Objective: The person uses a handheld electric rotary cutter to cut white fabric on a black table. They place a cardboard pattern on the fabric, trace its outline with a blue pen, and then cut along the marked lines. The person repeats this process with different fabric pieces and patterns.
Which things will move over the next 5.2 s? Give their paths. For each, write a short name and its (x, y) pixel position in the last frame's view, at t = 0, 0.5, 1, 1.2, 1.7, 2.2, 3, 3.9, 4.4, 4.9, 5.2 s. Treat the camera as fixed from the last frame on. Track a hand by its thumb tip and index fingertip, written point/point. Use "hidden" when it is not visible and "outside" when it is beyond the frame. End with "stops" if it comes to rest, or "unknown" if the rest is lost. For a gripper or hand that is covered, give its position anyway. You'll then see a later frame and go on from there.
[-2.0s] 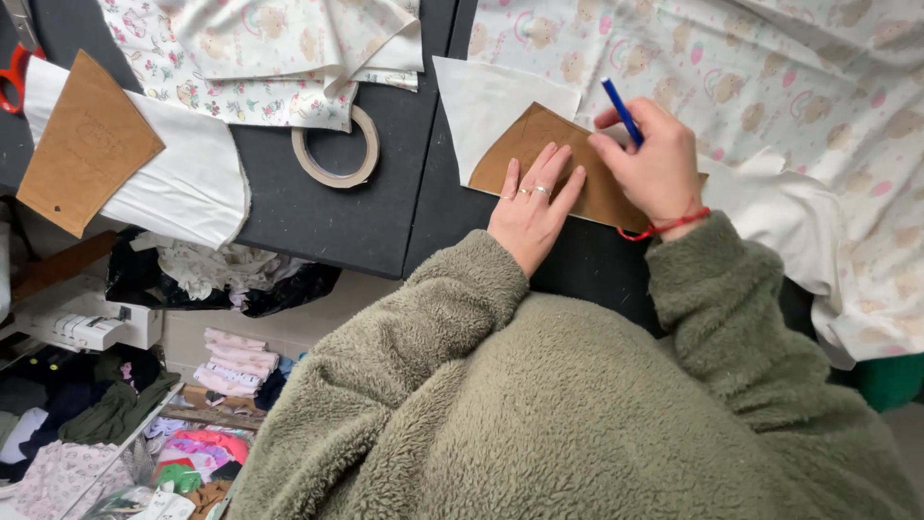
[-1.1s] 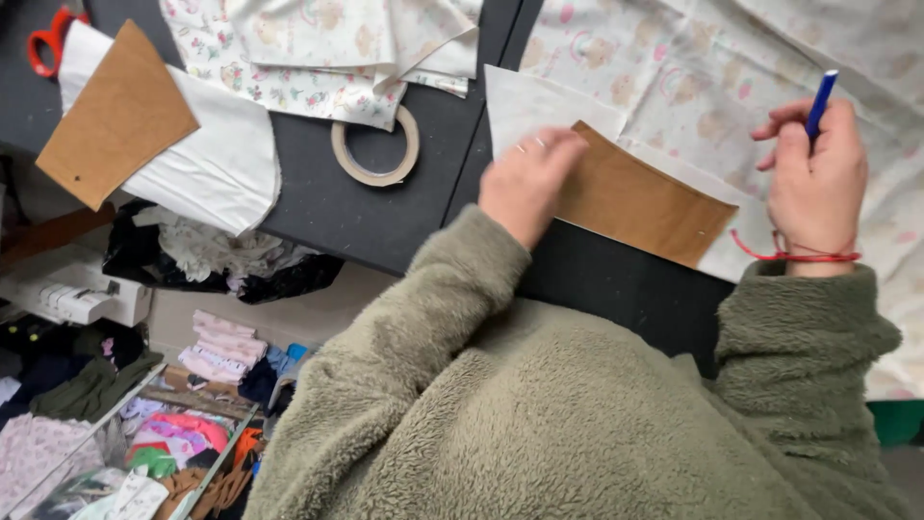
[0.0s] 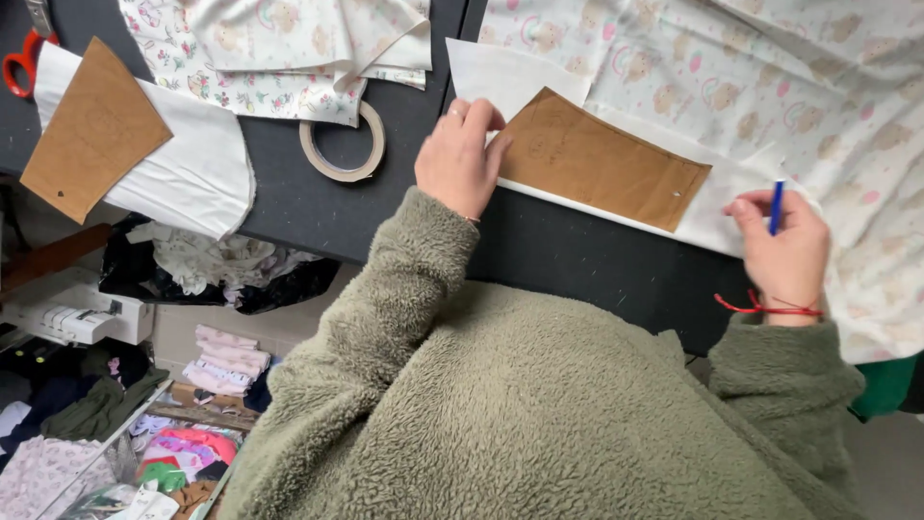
blue pen: (775, 208) (724, 215) (717, 216) (709, 216) (519, 132) (589, 74) (766, 212) (780, 326) (769, 336) stops
long brown cardboard pattern: (599, 163) (589, 167) (587, 170) (578, 172) (568, 161) (560, 159) (609, 177) (634, 191) (634, 193) (333, 198) (333, 198)
green electric rotary cutter: (884, 387) (884, 387) (884, 387) (884, 387) (884, 387) (884, 387) (884, 387) (884, 387) (884, 352) (885, 321) (840, 481)
left hand: (502, 132)/(490, 119) (483, 155)/(474, 151) (486, 167)/(486, 160) (535, 203)/(555, 170) (546, 221)/(564, 180) (545, 212)/(567, 168) (564, 216)/(594, 175) (684, 244)/(723, 206) (602, 188)/(655, 165) (429, 113)/(482, 69) (630, 247)/(665, 236)
right hand: (735, 207)/(744, 201) (675, 221)/(692, 209) (673, 221)/(688, 212) (670, 221)/(686, 213) (507, 148)/(503, 140) (562, 87)/(564, 78) (747, 198)/(749, 195) (764, 318)/(756, 323) unknown

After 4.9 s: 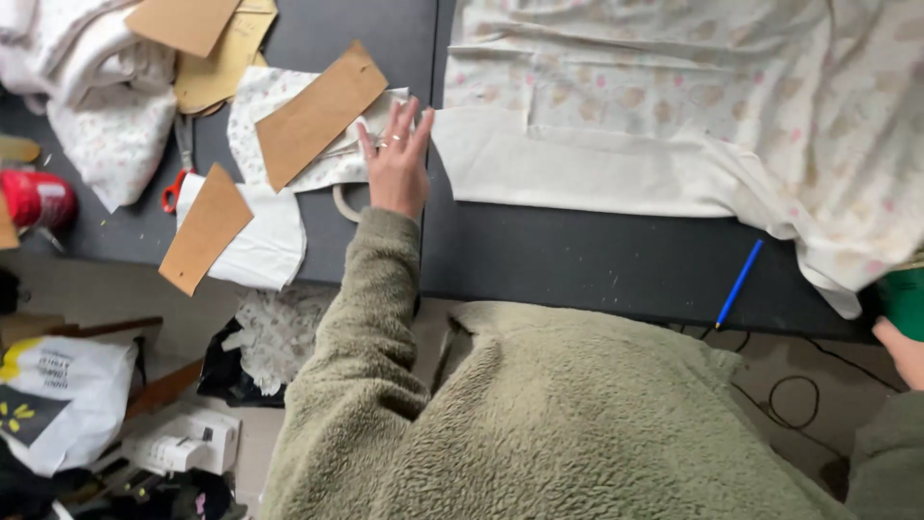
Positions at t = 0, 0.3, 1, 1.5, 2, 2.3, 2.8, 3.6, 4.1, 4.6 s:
green electric rotary cutter: (904, 300) (899, 475) (657, 329) (665, 311) (668, 287) (668, 263) (737, 212) (689, 176) (646, 162) (580, 150)
left hand: (402, 149)/(431, 111) (583, 235)/(608, 219) (602, 269)/(627, 247) (613, 266)/(628, 249) (609, 269)/(625, 253) (609, 264)/(622, 249) (604, 263)/(621, 248) (601, 262)/(615, 247) (599, 256)/(611, 241) (593, 253)/(604, 237)
right hand: (866, 326)/(873, 325) (873, 463)/(919, 471) (633, 326)/(651, 322) (641, 305)/(653, 306) (645, 281)/(656, 281) (648, 259)/(656, 264) (739, 246)/(737, 202) (712, 212)/(700, 171) (667, 195)/(662, 154) (608, 181)/(599, 147)

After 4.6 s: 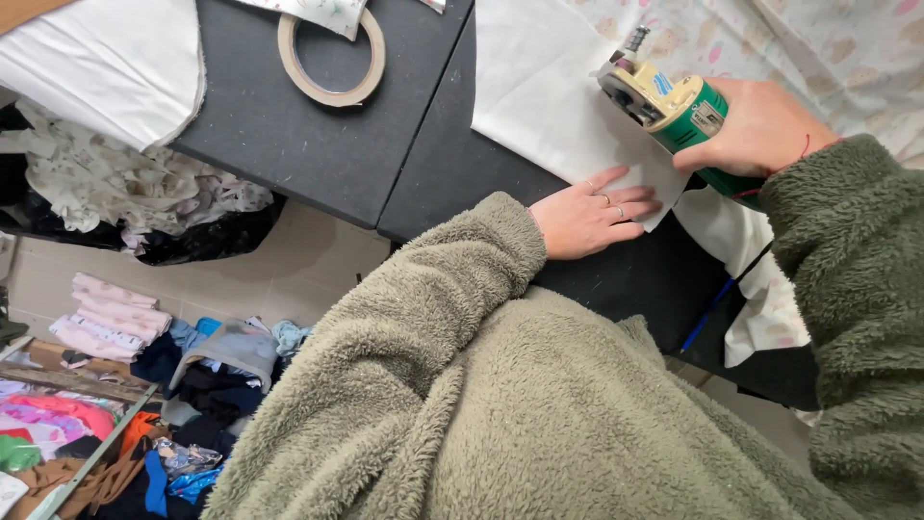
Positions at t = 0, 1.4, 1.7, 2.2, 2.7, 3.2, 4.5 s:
green electric rotary cutter: (681, 113) (626, 39) (609, 37) (559, 33) (516, 28) (460, 51) (711, 234)
white fabric sleeve piece: hidden (549, 161) (547, 159) (542, 151) (540, 144) (530, 143) (564, 171)
left hand: (609, 237)/(630, 225) (537, 245)/(543, 239) (537, 245)/(542, 240) (532, 242)/(538, 237) (526, 240)/(533, 233) (524, 237)/(534, 226) (585, 165)/(572, 157)
right hand: (682, 167)/(687, 112) (659, 88)/(626, 29) (647, 80)/(625, 27) (600, 77)/(566, 20) (559, 69)/(532, 12) (512, 90)/(468, 25) (686, 231)/(693, 220)

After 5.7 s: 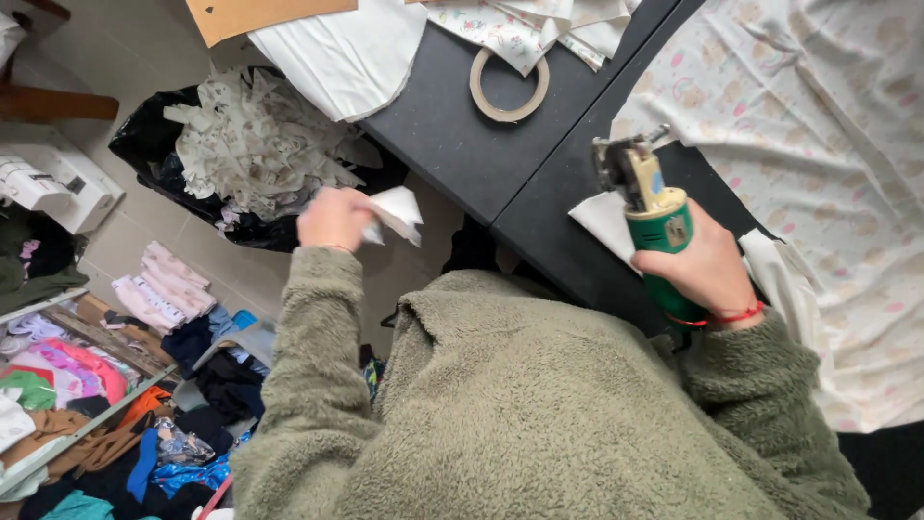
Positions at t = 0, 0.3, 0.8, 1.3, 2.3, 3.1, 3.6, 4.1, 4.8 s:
green electric rotary cutter: (660, 231) (818, 332) (886, 486) hidden hidden hidden hidden hidden hidden
white fabric sleeve piece: (606, 224) (606, 224) (606, 224) (606, 224) (625, 76) outside stops
pastel-print fabric sleeve piece: (541, 17) (541, 17) (541, 17) (541, 17) outside outside (542, 44) (555, 94) (555, 103)
left hand: (369, 210)/(366, 204) (438, 219)/(428, 211) (607, 243)/(592, 235) (504, 36)/outside outside outside outside (513, 57)/(542, 28) (486, 74)/(489, 38)
right hand: (632, 262)/(648, 214) (777, 336)/(824, 336) (830, 465)/(886, 500) (814, 350)/(832, 361) (651, 174)/(690, 142) outside (626, 21)/(640, 2) (573, 105)/(586, 92) (598, 125)/(602, 111)

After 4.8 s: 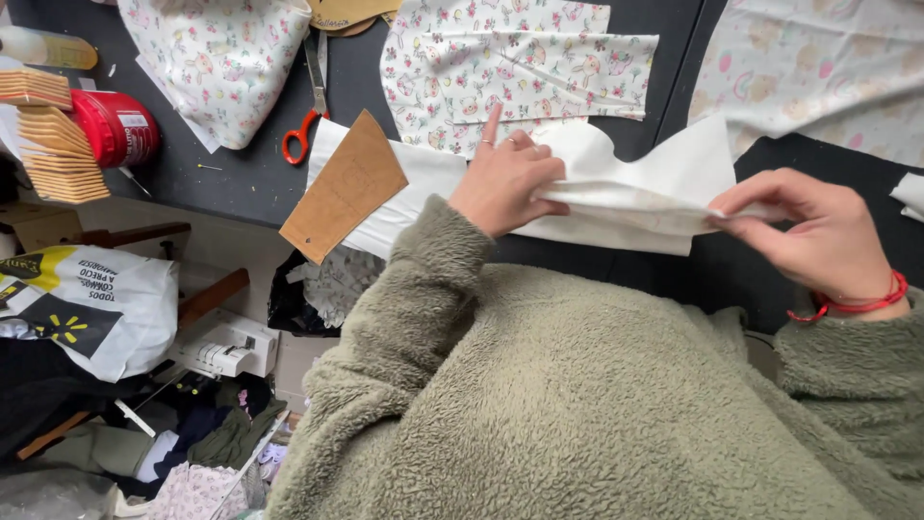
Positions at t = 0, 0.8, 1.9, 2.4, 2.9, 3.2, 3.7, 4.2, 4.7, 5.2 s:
white fabric sleeve piece: (614, 234) (590, 200) (686, 205) (717, 170) (511, 123) (461, 83) (441, 81) (466, 73) stops
pastel-print fabric sleeve piece: (635, 181) (582, 246) (693, 206) (727, 173) (529, 129) (468, 85) (445, 81) (466, 73) stops
left hand: (567, 208)/(555, 179) (514, 256)/(501, 250) (421, 83)/(384, 64) (407, 69)/(394, 59) (394, 64)/(382, 52) (323, 89)/(309, 78) (491, 108)/(481, 104) outside outside outside
right hand: (719, 219)/(717, 205) (661, 266)/(654, 252) (759, 217)/(764, 201) (782, 176)/(788, 166) (564, 134)/(568, 98) (561, 102)/(574, 53) (658, 115)/(667, 85) (656, 121)/(656, 103) (646, 112)/(643, 96) (644, 123)/(640, 107)

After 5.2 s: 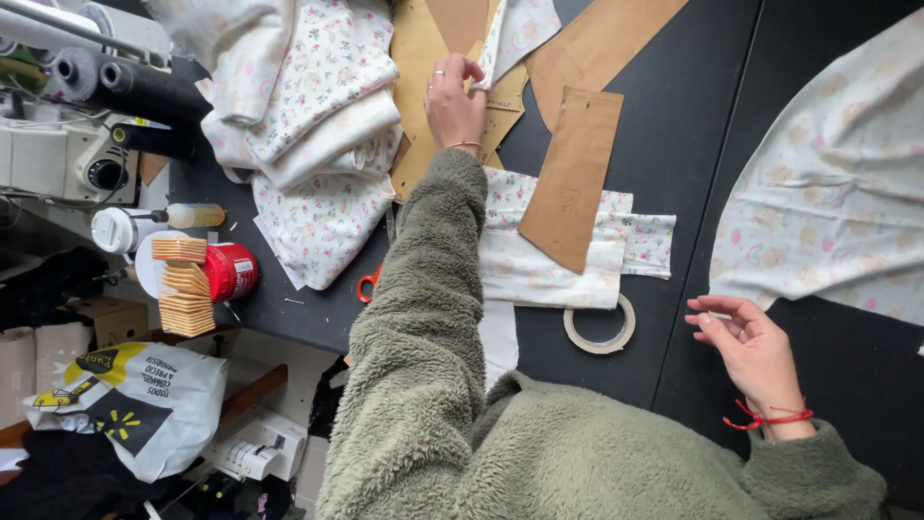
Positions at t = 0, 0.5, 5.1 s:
large pastel-print white fabric: (837, 188) (837, 188) outside
small folded pastel-print fabric piece: (517, 32) (496, 49) hidden
left hand: (477, 81)/(471, 73) (461, 71)/(442, 69) (845, 206)/(824, 212)

